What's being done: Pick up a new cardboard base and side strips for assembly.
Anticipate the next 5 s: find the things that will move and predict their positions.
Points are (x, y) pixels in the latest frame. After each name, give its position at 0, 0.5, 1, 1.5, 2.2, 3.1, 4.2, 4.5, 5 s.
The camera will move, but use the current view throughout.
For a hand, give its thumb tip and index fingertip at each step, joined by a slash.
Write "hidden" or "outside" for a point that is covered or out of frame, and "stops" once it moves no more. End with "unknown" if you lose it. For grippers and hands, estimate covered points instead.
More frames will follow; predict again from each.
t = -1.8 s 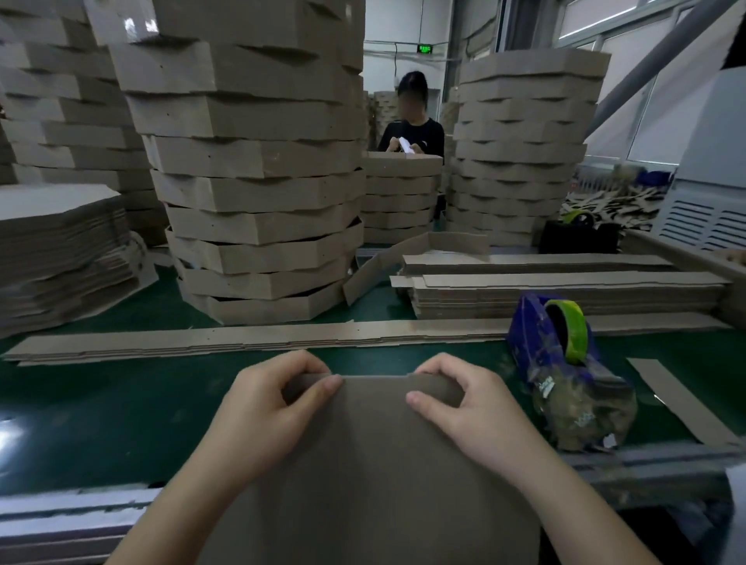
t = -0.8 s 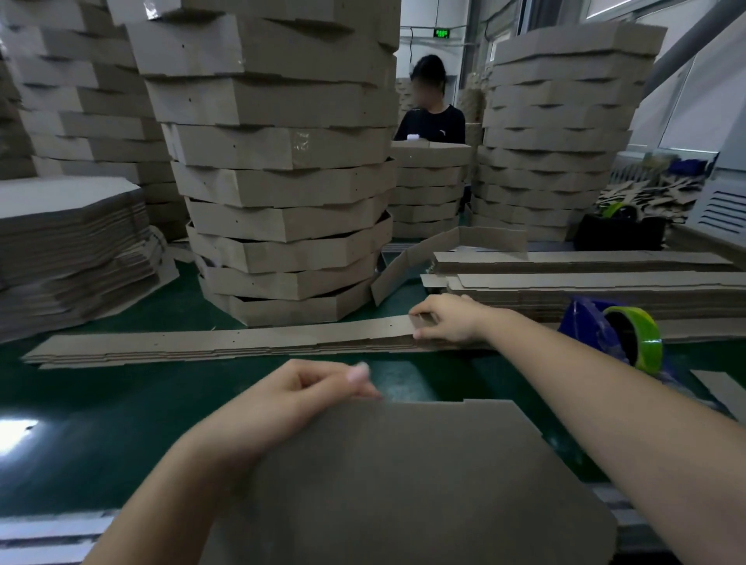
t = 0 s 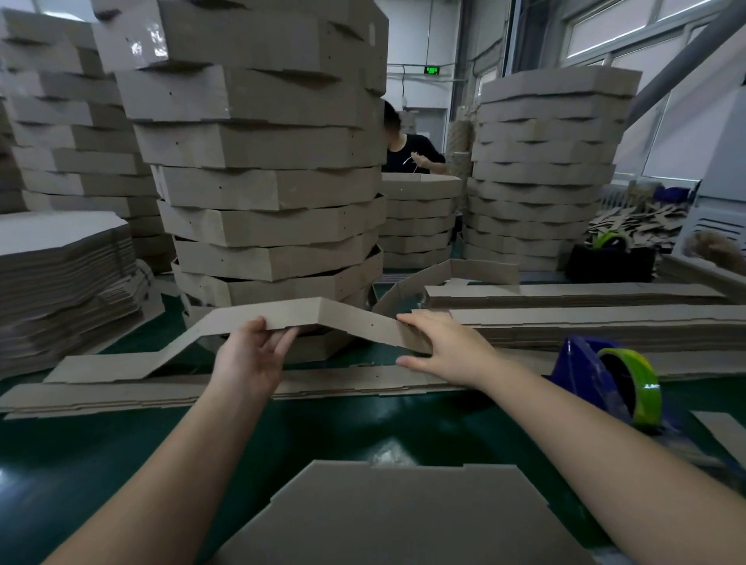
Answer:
long creased cardboard side strip: (390, 331) (413, 318) (395, 348) (393, 353) (385, 310) (539, 210) outside (743, 518) outside
left hand: (265, 318)/(268, 314) (257, 300)/(261, 297) (258, 302)/(260, 300) (265, 299)/(266, 294) (236, 262)/(237, 254) (298, 147)/(289, 126) (629, 264)/(572, 200) (733, 356)/(645, 271) outside/(721, 258)
right hand: (395, 357)/(397, 311) (493, 356)/(496, 339) (549, 365)/(557, 340) (574, 373)/(581, 363) (484, 327)/(490, 306) outside/(708, 34) outside outside outside

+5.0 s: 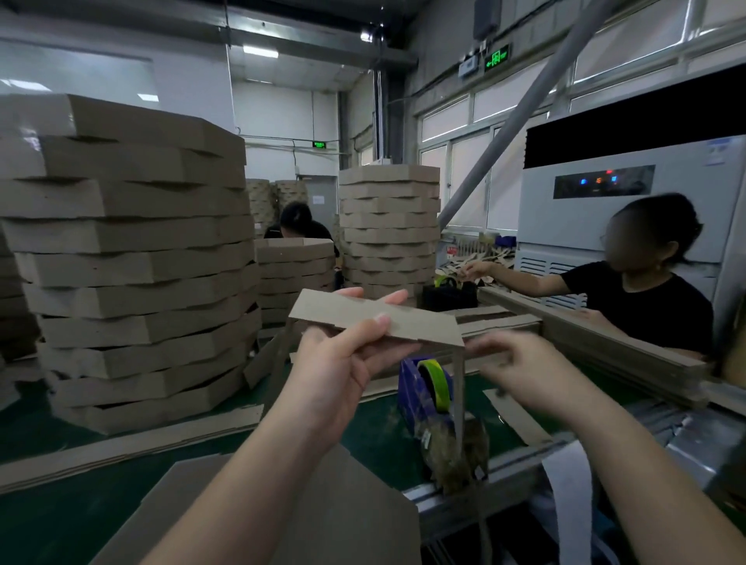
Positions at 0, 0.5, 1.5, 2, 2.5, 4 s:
octagonal cardboard base: (332, 518) (332, 518) (332, 518) (332, 518) (332, 518) outside
long creased cardboard side strip: (425, 330) (369, 321) (354, 326) (327, 352) (271, 387) (252, 452)
left hand: (387, 319)/(369, 289) (347, 312)/(370, 299) (338, 320)/(349, 299) (238, 346)/(279, 331) (310, 370)/(344, 365) (205, 510)/(148, 523)
right hand: (473, 367)/(457, 347) (360, 327)/(360, 306) (382, 341)/(367, 307) (384, 374)/(369, 348) (299, 397)/(298, 357) (313, 454)/(291, 432)

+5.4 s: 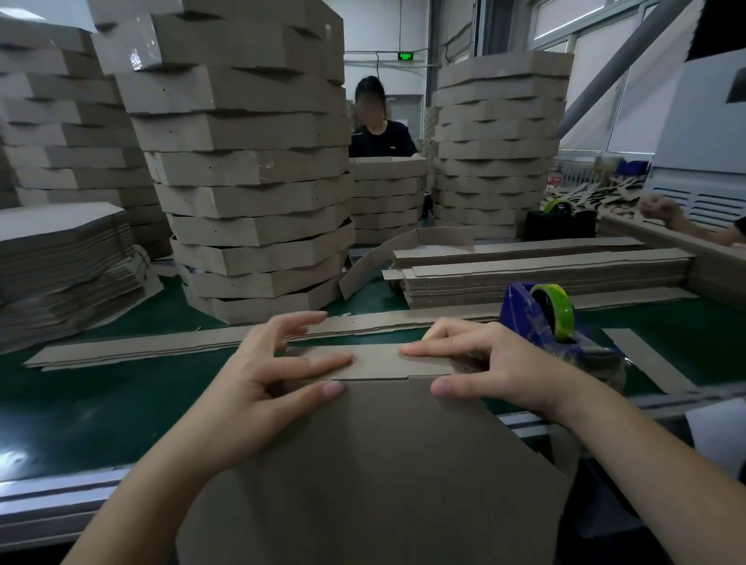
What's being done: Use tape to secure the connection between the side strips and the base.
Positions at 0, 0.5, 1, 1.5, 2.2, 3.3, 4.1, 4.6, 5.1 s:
octagonal cardboard base: (373, 483) (386, 499) (403, 519) (401, 511) (408, 513) (398, 521) (406, 529) (409, 532) (404, 526)
long creased cardboard side strip: (375, 361) (411, 369) (433, 371) (433, 369) (436, 370) (442, 373) (445, 375) (448, 373) (436, 373)
piece of clear tape: hidden hidden hidden hidden (599, 365) (410, 408) (409, 393) (408, 396) (403, 390)
left hand: (343, 385)/(356, 355) (391, 381)/(413, 359) (396, 389)/(428, 361) (395, 386)/(423, 361) (405, 387)/(424, 360) (404, 396)/(418, 365) (400, 393)/(423, 371) (438, 389)/(405, 395) (424, 410)/(409, 376)
right hand: (431, 387)/(400, 353) (433, 389)/(405, 352) (601, 309)/(602, 342) (581, 326)/(585, 331) (609, 371)/(612, 388) (412, 384)/(406, 436) (405, 397)/(397, 423) (405, 402)/(397, 424) (473, 382)/(459, 421)

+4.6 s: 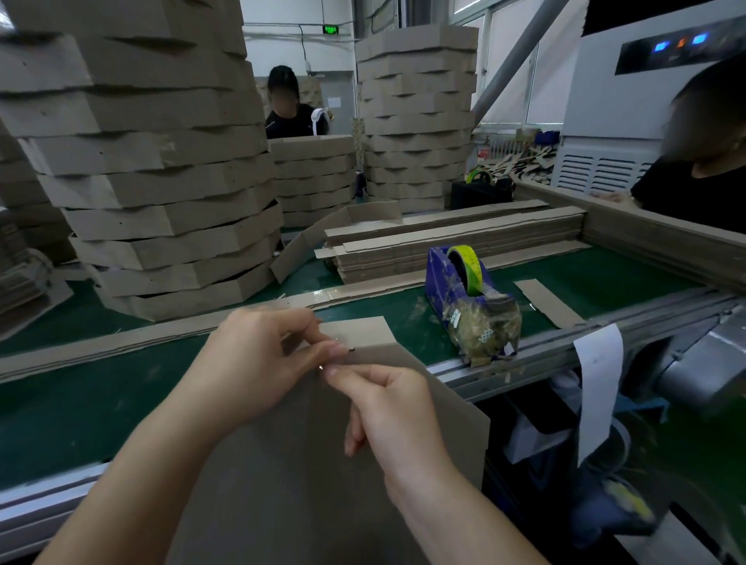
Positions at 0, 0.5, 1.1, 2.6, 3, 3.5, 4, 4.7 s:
octagonal cardboard base: (317, 472) (319, 470) (341, 461) (343, 463) (345, 463) (354, 452) (352, 450) (337, 458)
long creased cardboard side strip: (356, 332) (350, 335) (365, 338) (368, 360) (383, 353) (388, 348) (385, 346) (375, 342)
piece of clear tape: hidden hidden hidden hidden hidden hidden (510, 320) (355, 362)
left hand: (343, 346)/(321, 358) (338, 369)/(328, 342) (386, 371)/(384, 308) (358, 373)/(388, 351) (351, 371)/(376, 350) (356, 365)/(379, 347) (356, 361)/(378, 344) (344, 360)/(356, 351)
right hand: (324, 366)/(316, 386) (383, 337)/(374, 374) (397, 330)/(379, 361) (374, 350)/(361, 336) (502, 254)/(496, 262) (488, 280)/(492, 288) (513, 316)/(518, 337) (361, 360)/(352, 374)

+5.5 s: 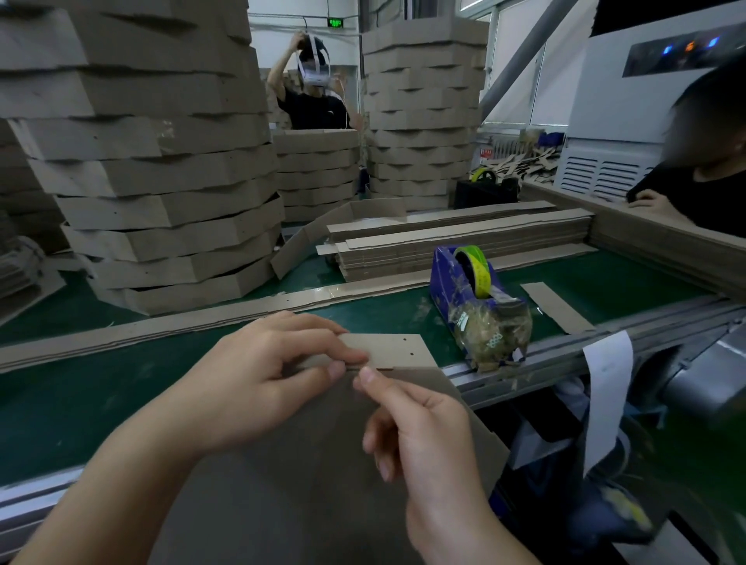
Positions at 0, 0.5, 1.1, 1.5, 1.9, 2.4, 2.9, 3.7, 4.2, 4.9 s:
octagonal cardboard base: (326, 472) (317, 496) (327, 488) (329, 489) (339, 468) (359, 473) (362, 493) (350, 492) (358, 494) (363, 483)
long creased cardboard side strip: (382, 350) (390, 351) (381, 347) (395, 356) (382, 334) (389, 342) (381, 368) (398, 373) (411, 378) (414, 371)
left hand: (343, 364)/(371, 355) (382, 357)/(367, 343) (372, 382)/(371, 343) (413, 397)/(388, 352) (344, 378)/(345, 336) (327, 395)/(332, 344) (294, 425)/(303, 371) (368, 389)/(389, 374) (374, 394)/(394, 375) (379, 385)/(396, 371)
right hand: (357, 367)/(345, 395) (363, 379)/(345, 393) (436, 339)/(421, 345) (407, 327)/(395, 328) (438, 349)/(436, 377) (454, 338)/(446, 351) (434, 357)/(421, 356) (412, 339)/(393, 356) (510, 281)/(505, 305) (525, 321)/(526, 333)

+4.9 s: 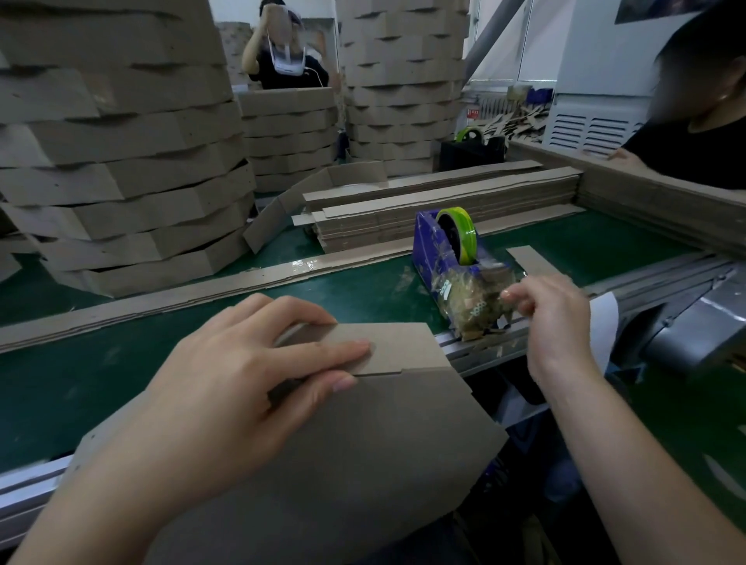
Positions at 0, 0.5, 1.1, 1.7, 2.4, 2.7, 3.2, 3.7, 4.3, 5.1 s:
octagonal cardboard base: (332, 472) (329, 471) (320, 476) (318, 478) (320, 481) (321, 479) (342, 482) (332, 447) (299, 454) (302, 452)
long creased cardboard side strip: (387, 347) (384, 347) (381, 336) (382, 338) (381, 334) (380, 337) (394, 349) (356, 311) (304, 325) (351, 324)
piece of clear tape: (499, 298) (511, 294) (365, 357) (359, 369) (363, 359) (353, 362) hidden hidden hidden hidden
left hand: (347, 366)/(369, 348) (346, 365)/(365, 345) (342, 360)/(356, 340) (337, 368)/(372, 352) (372, 353)/(345, 363) (360, 381)/(353, 356) (398, 391)/(382, 362) (276, 373)/(281, 329) (216, 379)/(243, 324) (307, 344)/(333, 321)
right hand: (510, 287)/(511, 299) (517, 290)/(518, 302) (366, 363)/(352, 382) (361, 363)/(344, 398) (388, 363)/(353, 412) (464, 313)/(432, 334) (420, 320)/(394, 365) (427, 304)/(410, 303) (355, 314)/(352, 303) (395, 286)/(368, 311)

